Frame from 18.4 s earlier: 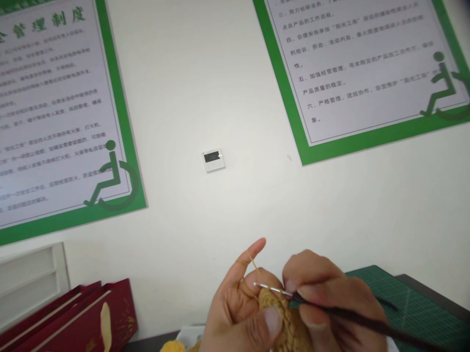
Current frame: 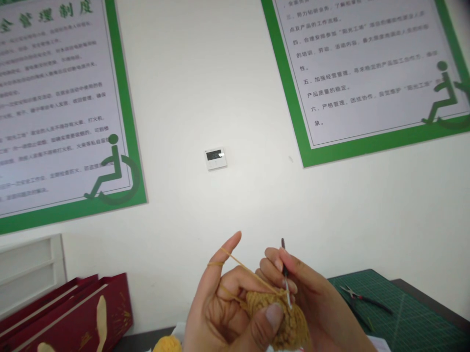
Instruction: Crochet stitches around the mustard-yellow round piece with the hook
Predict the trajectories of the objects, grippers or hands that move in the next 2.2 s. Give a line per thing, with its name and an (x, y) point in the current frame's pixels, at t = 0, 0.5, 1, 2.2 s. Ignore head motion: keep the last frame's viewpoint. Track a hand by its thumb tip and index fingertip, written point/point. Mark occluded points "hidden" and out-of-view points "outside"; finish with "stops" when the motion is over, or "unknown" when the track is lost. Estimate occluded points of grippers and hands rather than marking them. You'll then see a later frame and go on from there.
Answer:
dark-handled crochet hook: (286, 274) (295, 269) (326, 316) (293, 301)
right hand: (286, 252)/(284, 278) (284, 264)/(289, 282) (308, 320)/(303, 310) (288, 319)/(286, 311)

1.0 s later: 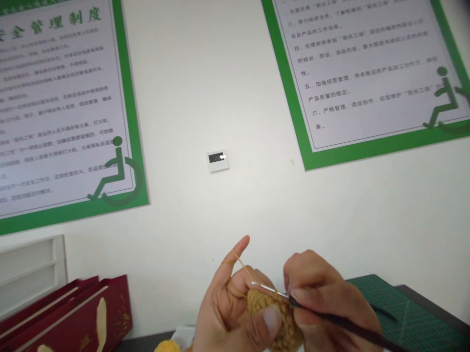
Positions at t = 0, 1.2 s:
dark-handled crochet hook: (330, 318) (297, 303)
left hand: (280, 310)/(247, 237) (285, 308)/(259, 239)
right hand: (312, 322)/(308, 311) (292, 321)/(291, 312)

